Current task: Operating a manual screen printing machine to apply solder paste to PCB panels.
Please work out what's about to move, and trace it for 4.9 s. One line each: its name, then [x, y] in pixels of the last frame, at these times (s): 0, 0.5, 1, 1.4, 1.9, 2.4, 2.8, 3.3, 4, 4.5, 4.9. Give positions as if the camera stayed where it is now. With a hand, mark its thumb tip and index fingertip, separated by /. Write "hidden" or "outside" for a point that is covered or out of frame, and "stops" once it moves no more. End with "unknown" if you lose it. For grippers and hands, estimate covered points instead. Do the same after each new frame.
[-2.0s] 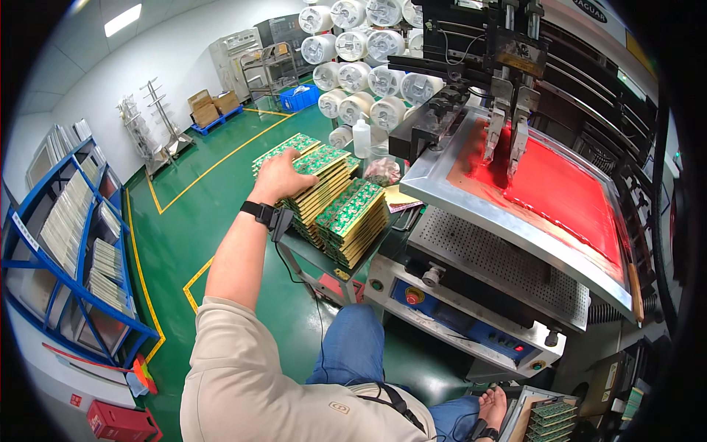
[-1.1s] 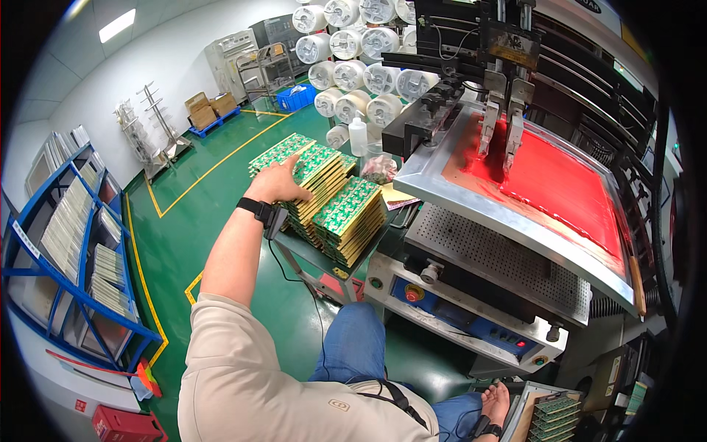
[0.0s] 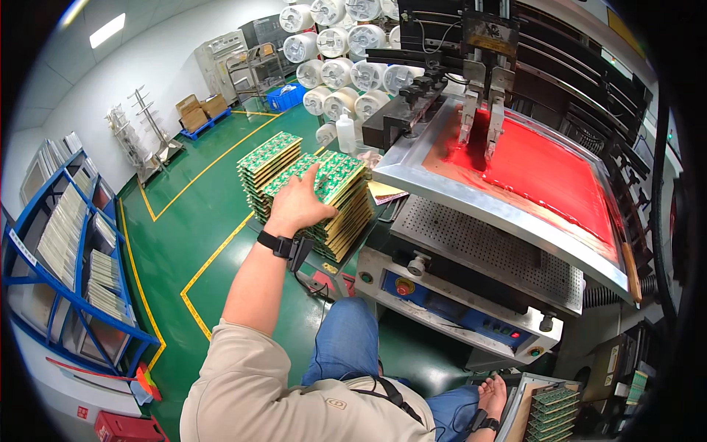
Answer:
bunch of green PCB panels: [335, 179] [338, 183] [334, 193] stops
bunch of green PCB panels: [270, 154] [270, 154] [270, 154] [272, 148] [267, 142] [310, 153] [320, 160] [332, 168] [324, 177] stops
left hand: [333, 212]/[313, 166] [338, 215]/[316, 177] [273, 166]/[260, 132] [269, 180]/[265, 144] [265, 169]/[258, 134] [305, 187]/[294, 142] unknown

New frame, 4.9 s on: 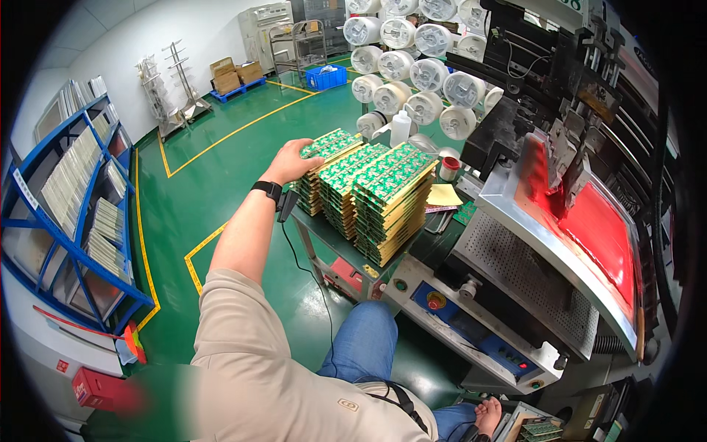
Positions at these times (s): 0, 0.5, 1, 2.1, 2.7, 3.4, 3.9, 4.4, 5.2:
green PCB panel: [393, 171] [393, 171] [389, 170] [424, 309] [445, 313] [451, 320] [495, 299] hidden hidden
left hand: [319, 161]/[310, 141] [380, 201]/[361, 168] [383, 199]/[367, 171] [391, 344]/[394, 309] [413, 344]/[427, 313] [418, 348]/[437, 318] [463, 320]/[489, 283] unknown
right hand: [492, 400]/[492, 398] [489, 386]/[492, 381] [571, 312]/[575, 307] [587, 288]/[590, 282] [610, 319]/[615, 310] [577, 372]/[574, 373] [578, 370]/[580, 366] [563, 300]/[579, 289] [561, 299]/[575, 288]

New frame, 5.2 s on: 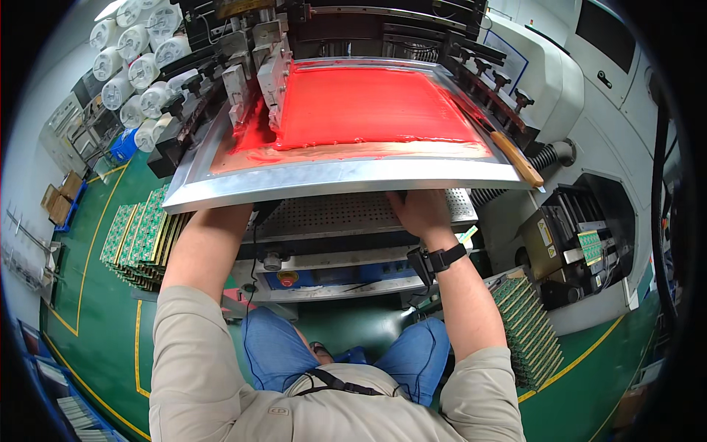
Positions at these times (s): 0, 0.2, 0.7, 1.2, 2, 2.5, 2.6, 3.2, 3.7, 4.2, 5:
green PCB panel: [465, 236] [465, 236] [465, 236] [465, 236] [465, 236] [465, 236] [465, 236] [437, 246] [514, 223] [579, 245] [578, 257]
right hand: [390, 192]/[401, 169] [390, 192]/[401, 169] [390, 191]/[402, 169] [393, 189]/[404, 167] [442, 277]/[457, 266] [445, 267]/[445, 262] [446, 263]/[442, 261] [449, 258]/[446, 257] [504, 252]/[499, 249] [571, 265]/[568, 263] [574, 280]/[570, 277]

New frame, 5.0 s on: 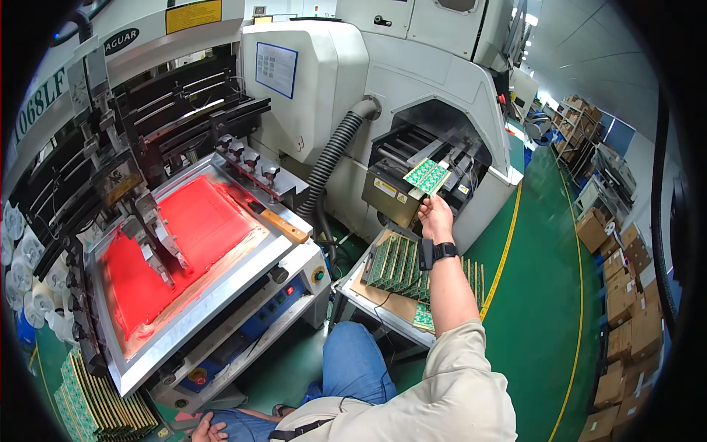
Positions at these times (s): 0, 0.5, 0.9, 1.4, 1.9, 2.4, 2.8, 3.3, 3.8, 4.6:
green PCB panel: [426, 177] [426, 181] [408, 200] stops
green PCB panel: [76, 396] [76, 396] [76, 396] [76, 396] hidden hidden [211, 439] [212, 418] stops
left hand: [202, 418]/[209, 413] [189, 421]/[195, 415] [182, 431]/[191, 427] outside/[161, 441] unknown
right hand: [434, 194]/[429, 195] [434, 197]/[428, 198] [371, 250]/[365, 243] [255, 380]/[246, 371] [257, 390]/[247, 378] [260, 391]/[251, 380] [258, 392]/[248, 380] [244, 371]/[234, 361] [208, 360]/[200, 354] [191, 286]/[189, 276]

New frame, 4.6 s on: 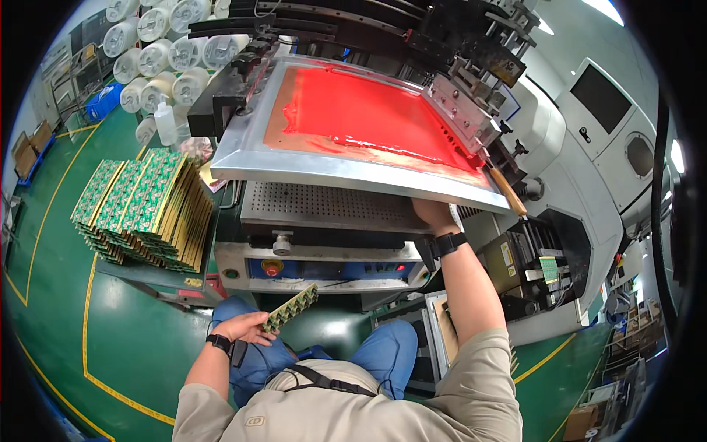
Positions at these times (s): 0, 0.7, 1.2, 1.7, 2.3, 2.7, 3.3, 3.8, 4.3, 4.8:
green PCB panel: hidden hidden hidden hidden [441, 243] [423, 248] [443, 247] stops
green PCB panel: [291, 308] [292, 308] [289, 308] [289, 309] [305, 333] [321, 308] hidden hidden hidden hidden
left hand: [264, 314]/[276, 321] [266, 314]/[277, 321] [266, 313]/[277, 321] [265, 313]/[276, 322] [278, 342]/[284, 332] [290, 350]/[296, 298] [337, 192]/[332, 149] [363, 151]/[359, 124] [356, 115]/[362, 103] unknown
right hand: [410, 184]/[411, 174] [411, 176]/[411, 166] [401, 178]/[402, 167] [492, 202]/[492, 201] [460, 246]/[461, 247] [447, 250]/[446, 247] [409, 194]/[423, 178] [393, 195]/[408, 179] stops

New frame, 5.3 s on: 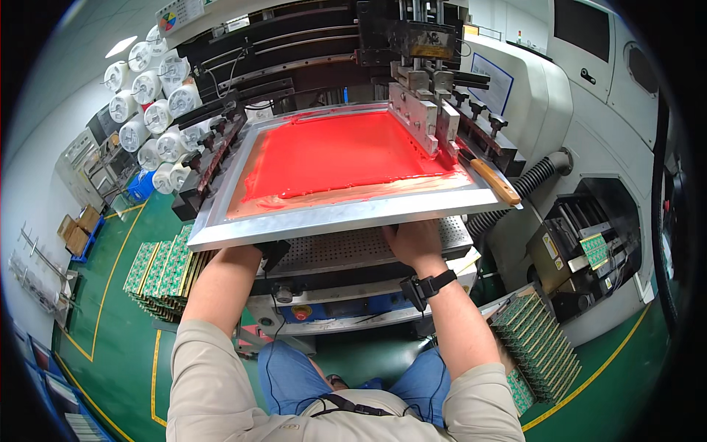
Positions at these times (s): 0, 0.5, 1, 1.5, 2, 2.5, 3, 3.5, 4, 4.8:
green PCB panel: [465, 261] [465, 261] [465, 261] [465, 261] [465, 261] [465, 261] [465, 261] [465, 261] [451, 269] [498, 267]
right hand: [387, 226]/[397, 207] [388, 224]/[398, 207] [387, 225]/[396, 205] [386, 223]/[399, 200] [395, 233]/[405, 213] [432, 325]/[440, 308] [448, 309]/[466, 293] [447, 295]/[451, 286] [446, 281]/[442, 282] [487, 299]/[482, 297]

